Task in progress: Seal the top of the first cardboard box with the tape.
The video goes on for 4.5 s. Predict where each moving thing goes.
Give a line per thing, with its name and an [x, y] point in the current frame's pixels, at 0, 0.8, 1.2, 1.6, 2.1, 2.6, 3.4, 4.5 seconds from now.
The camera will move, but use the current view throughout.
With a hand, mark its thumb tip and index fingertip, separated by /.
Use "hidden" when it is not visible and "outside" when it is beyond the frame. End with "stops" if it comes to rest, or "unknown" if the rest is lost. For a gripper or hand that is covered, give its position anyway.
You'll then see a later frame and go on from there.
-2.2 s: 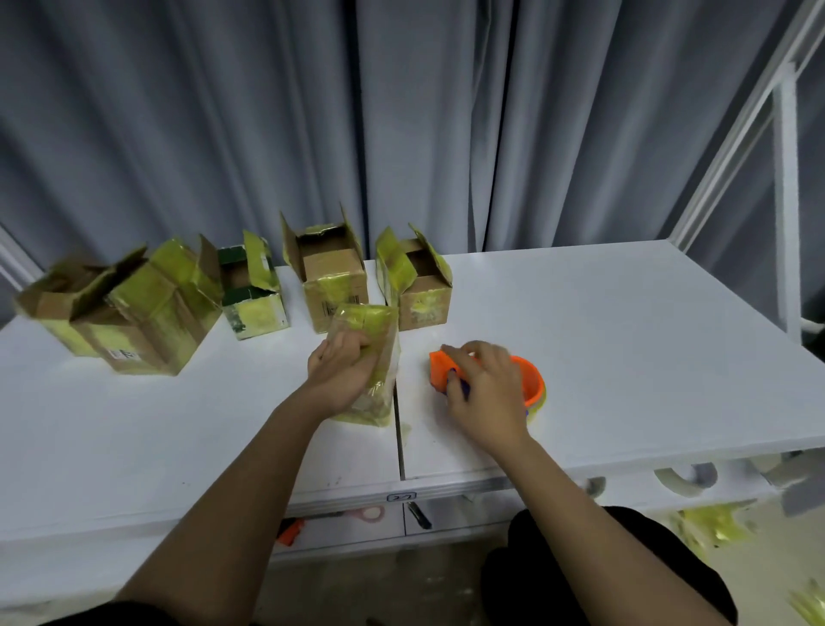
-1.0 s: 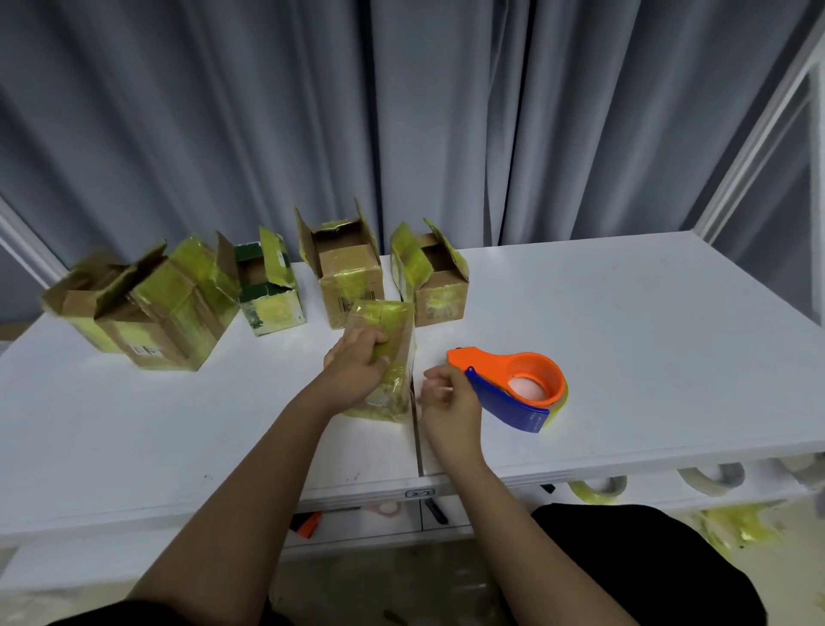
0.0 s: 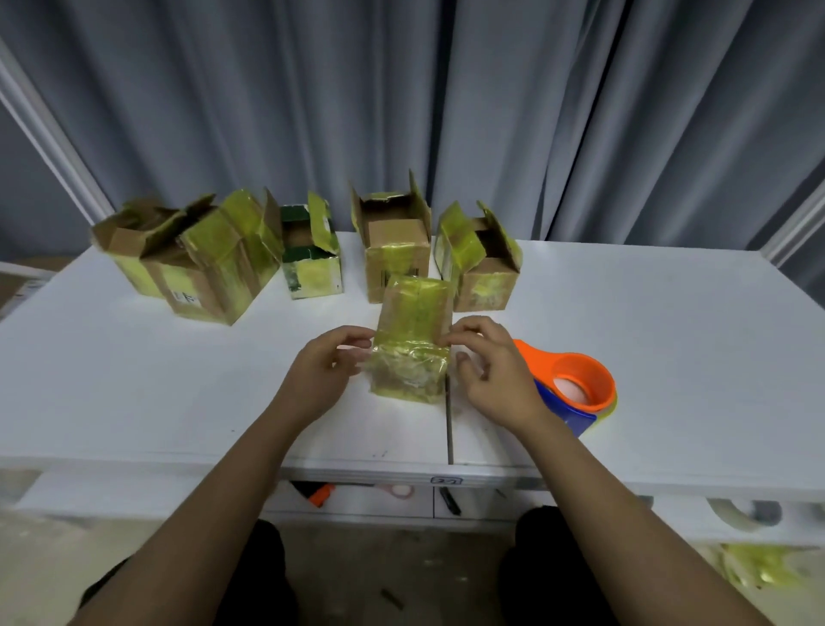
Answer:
small taped cardboard box with white label: [412, 339] [410, 343] [409, 342] [410, 342] [410, 343] [410, 344] [411, 343] [364, 360]
left hand: [348, 348]/[372, 336] [373, 365]/[372, 348] [374, 346]/[371, 347] [373, 348]/[375, 344] [389, 366]/[377, 355] [382, 355]/[372, 361] [380, 350]/[371, 359] [323, 343]/[310, 310]
right hand: [462, 357]/[437, 344] [440, 378]/[432, 348] [446, 360]/[436, 344] [450, 360]/[436, 338] [422, 387]/[437, 335] [432, 366]/[434, 337] [421, 377]/[429, 344] [405, 311]/[411, 295]

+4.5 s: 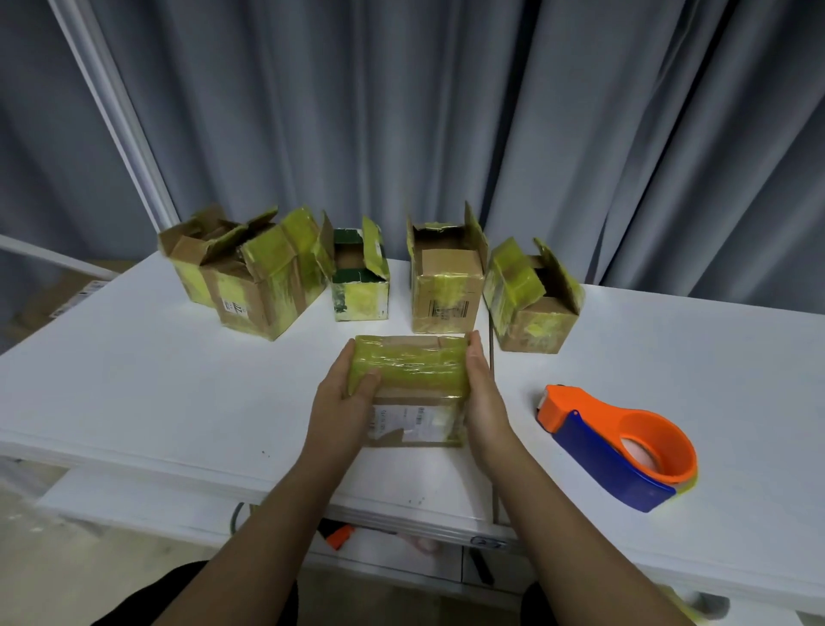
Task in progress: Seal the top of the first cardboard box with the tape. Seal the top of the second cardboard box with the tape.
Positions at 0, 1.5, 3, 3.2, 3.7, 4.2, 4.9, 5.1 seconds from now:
small taped cardboard box with white label: [410, 388] [687, 317] [639, 291] stops
oblong cardboard box with yellow tape: [534, 301] [567, 287] [452, 367] [421, 407] [418, 407] [426, 408] [441, 421] [443, 418]
orange and blue tape dispenser: [619, 443] [619, 443] [619, 443] [619, 443] [619, 443] [619, 443] [623, 425] [615, 376]
left hand: [369, 366]/[359, 330] [595, 292]/[585, 268] [377, 311]/[396, 307] [355, 323]/[375, 316] [414, 360]/[408, 338] [383, 406]/[391, 401] [475, 428]/[421, 367] [475, 417]/[425, 368]
right hand: [460, 340]/[464, 324] [677, 315]/[746, 314] [511, 362]/[509, 332] [481, 391]/[484, 382] [445, 373]/[449, 329] [438, 381]/[437, 382] [608, 437]/[626, 381] [608, 401]/[625, 341]

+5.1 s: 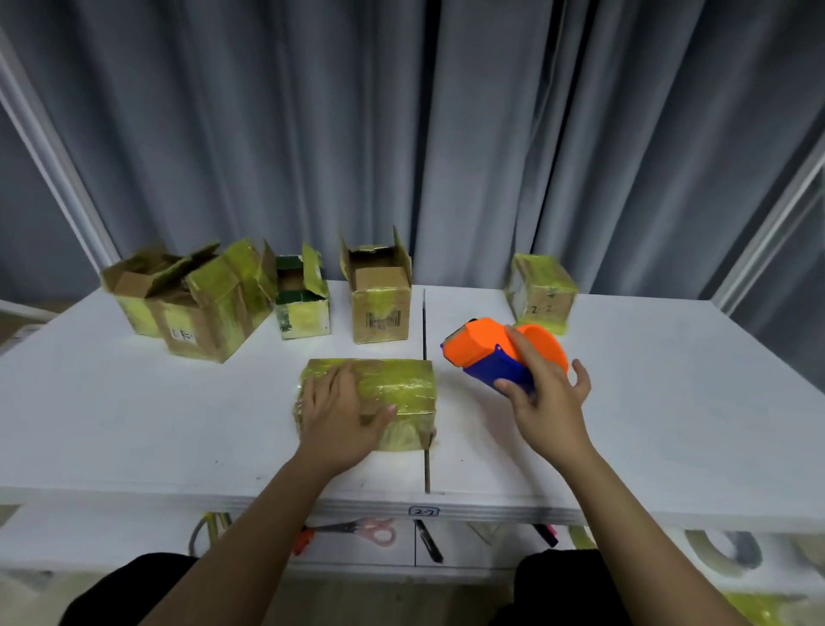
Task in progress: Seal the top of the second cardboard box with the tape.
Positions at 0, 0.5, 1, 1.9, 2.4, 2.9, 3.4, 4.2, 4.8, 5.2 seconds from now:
orange and blue tape dispenser: [504, 355] [439, 338] [422, 341] [436, 328] [452, 328] [427, 319] [396, 322] [377, 344] [370, 352] [369, 351]
left hand: [396, 399]/[358, 368] [376, 309]/[387, 283] [365, 285]/[362, 297] [367, 272]/[360, 293] [340, 257]/[331, 279] [325, 330]/[301, 312] [319, 380]/[286, 343] [291, 346]/[270, 349] [272, 359]/[266, 379] [286, 368]/[272, 394]
right hand: [503, 377]/[509, 327] [445, 361]/[446, 308] [425, 361]/[429, 307] [427, 379]/[449, 308] [454, 364]/[465, 297] [431, 349]/[429, 284] [391, 339]/[383, 288] [374, 360]/[365, 309] [366, 367]/[361, 315] [364, 366]/[361, 313]

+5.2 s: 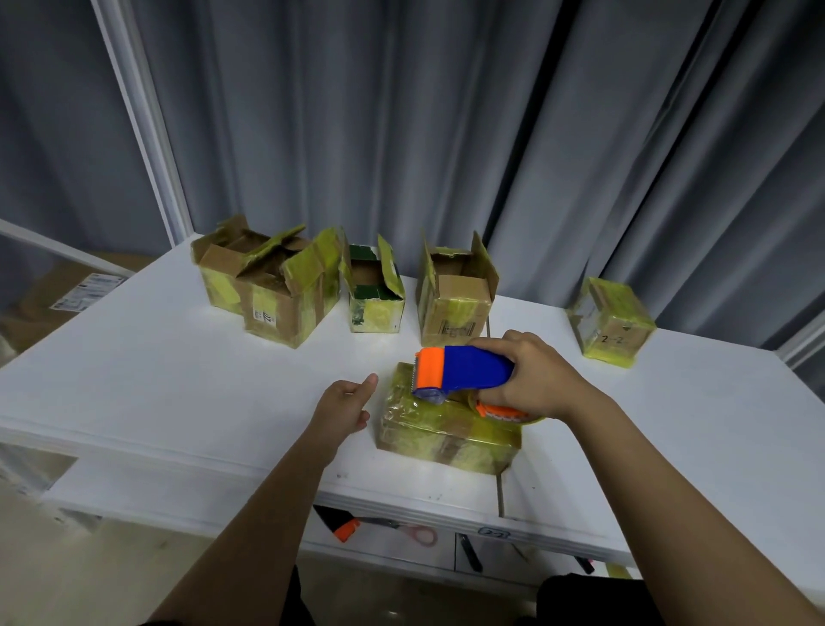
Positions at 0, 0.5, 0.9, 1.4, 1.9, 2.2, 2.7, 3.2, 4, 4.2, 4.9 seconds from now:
orange and blue tape dispenser: [473, 376] [469, 375] [471, 376] [478, 374] [484, 370] [487, 372] [535, 367] [545, 385] [595, 394] [605, 405] [605, 409]
left hand: [374, 372]/[359, 397] [387, 381]/[384, 404] [377, 393]/[372, 382] [447, 396]/[407, 343] [450, 427]/[441, 365] [448, 430]/[441, 366] [445, 435]/[435, 367] [448, 433]/[449, 355] [481, 443]/[459, 364] [490, 442]/[469, 364] [493, 437]/[470, 365]
right hand: [466, 389]/[463, 332] [462, 391]/[460, 334] [461, 388]/[457, 335] [465, 382]/[460, 332] [470, 358]/[472, 334] [477, 381]/[475, 334] [519, 355]/[516, 337] [517, 386]/[527, 357] [559, 378]/[575, 369] [570, 393]/[575, 374] [572, 395]/[576, 381]

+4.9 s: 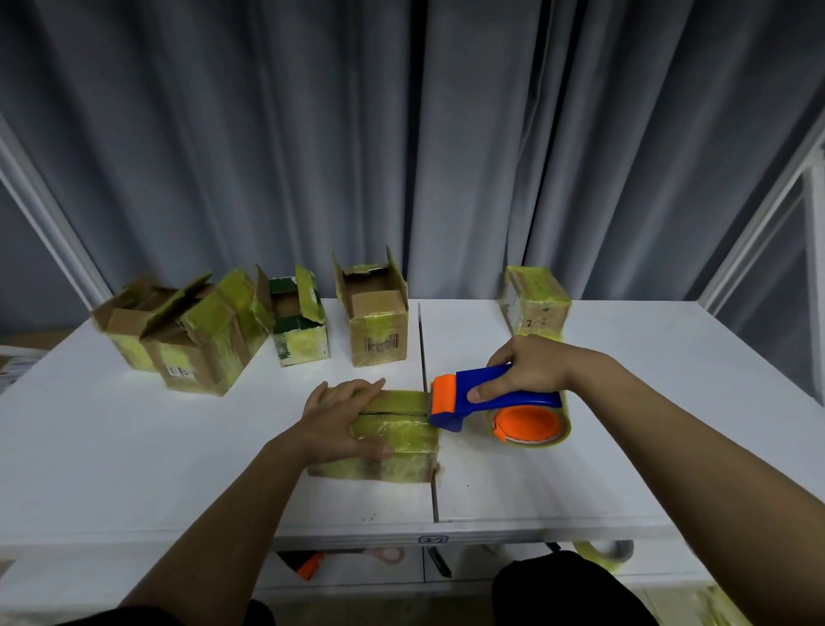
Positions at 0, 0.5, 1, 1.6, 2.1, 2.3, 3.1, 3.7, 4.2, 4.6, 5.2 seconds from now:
orange and blue tape dispenser: [496, 400] [495, 412] [493, 415] [497, 428] [540, 447] [530, 452] [520, 381] [513, 412] stops
left hand: [396, 450]/[386, 380] [384, 391]/[385, 386] [354, 391]/[331, 378] [422, 399]/[418, 372] [433, 403]/[421, 378] [439, 406]/[421, 382] [431, 404]/[414, 387] [410, 396]/[409, 381] [413, 400]/[409, 380] [371, 406]/[325, 375] [355, 413]/[313, 377]
right hand: [469, 392]/[480, 376] [469, 403]/[482, 393] [465, 404]/[480, 397] [478, 423]/[478, 406] [508, 428]/[523, 426] [490, 438]/[517, 429] [510, 400]/[514, 371] [454, 408]/[425, 401] [448, 414]/[447, 402] [423, 427]/[433, 396] [417, 431]/[419, 385]

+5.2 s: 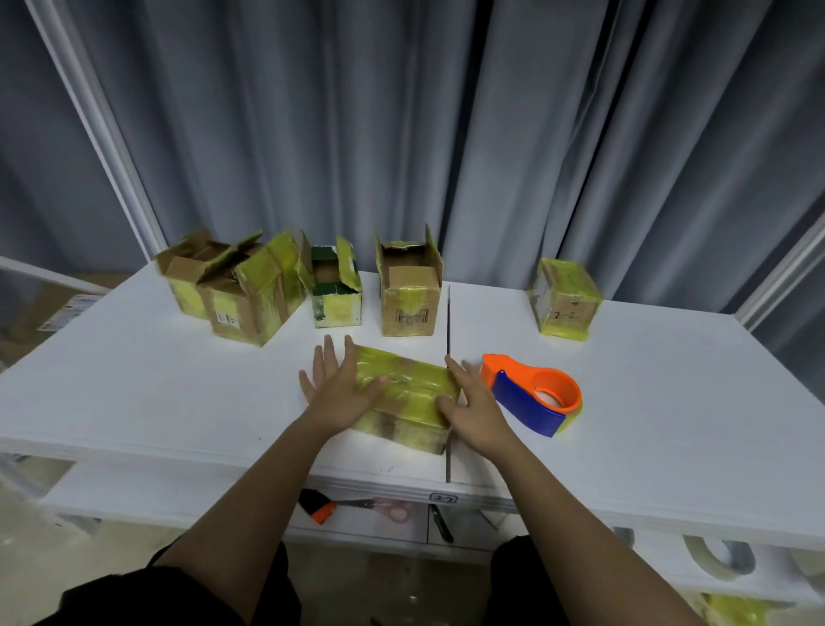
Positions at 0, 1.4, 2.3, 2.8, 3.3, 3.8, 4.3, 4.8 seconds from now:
oblong cardboard box with yellow tape: [401, 398] [430, 376] stops
orange and blue tape dispenser: [532, 392] [522, 355] [502, 376] [512, 392] [509, 388] [501, 385] [484, 379] [485, 380]
left hand: [384, 372]/[348, 336] [450, 330]/[459, 285] [460, 327]/[460, 333] [418, 313]/[421, 320] [407, 339]/[399, 353] [400, 363]/[397, 372] [388, 367]/[384, 382] [393, 373]/[390, 394]
right hand: [440, 396]/[446, 355] [537, 382]/[530, 345] [506, 411]/[510, 354] [507, 421]/[518, 347] [510, 383]/[513, 343] [488, 357]/[490, 343] [465, 350]/[471, 345] [468, 354]/[471, 350]

